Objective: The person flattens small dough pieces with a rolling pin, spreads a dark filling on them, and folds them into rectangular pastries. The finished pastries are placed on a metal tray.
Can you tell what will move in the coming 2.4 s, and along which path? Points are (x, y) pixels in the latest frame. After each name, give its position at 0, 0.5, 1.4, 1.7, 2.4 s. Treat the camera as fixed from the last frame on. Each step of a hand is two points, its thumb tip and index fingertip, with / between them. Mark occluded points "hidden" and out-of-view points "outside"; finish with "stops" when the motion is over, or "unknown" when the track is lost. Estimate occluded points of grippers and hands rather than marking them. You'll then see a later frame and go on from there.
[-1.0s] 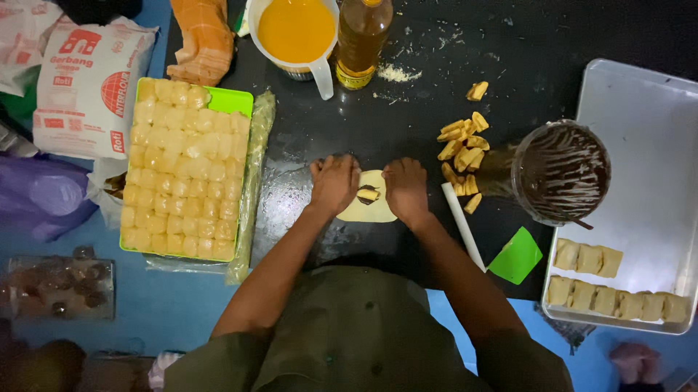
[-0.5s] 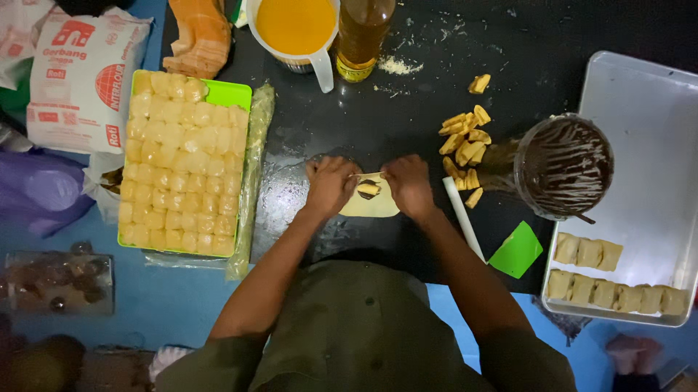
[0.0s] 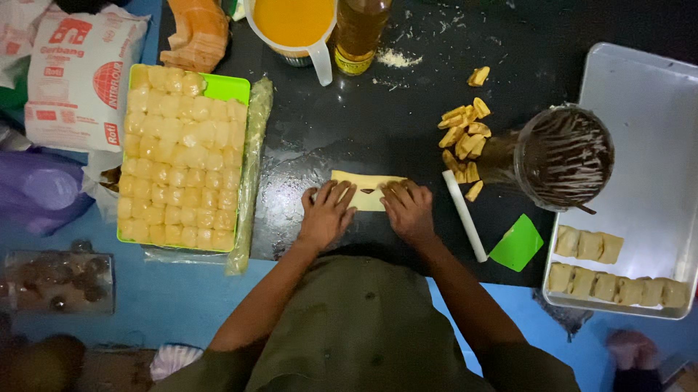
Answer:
left hand: (355, 208)/(355, 188) (350, 209)/(351, 203) (350, 192)/(351, 181) (351, 187)/(353, 183) (358, 211)/(346, 172)
right hand: (381, 200)/(382, 189) (376, 207)/(379, 204) (386, 189)/(385, 177) (387, 182)/(388, 177) (373, 212)/(396, 177)

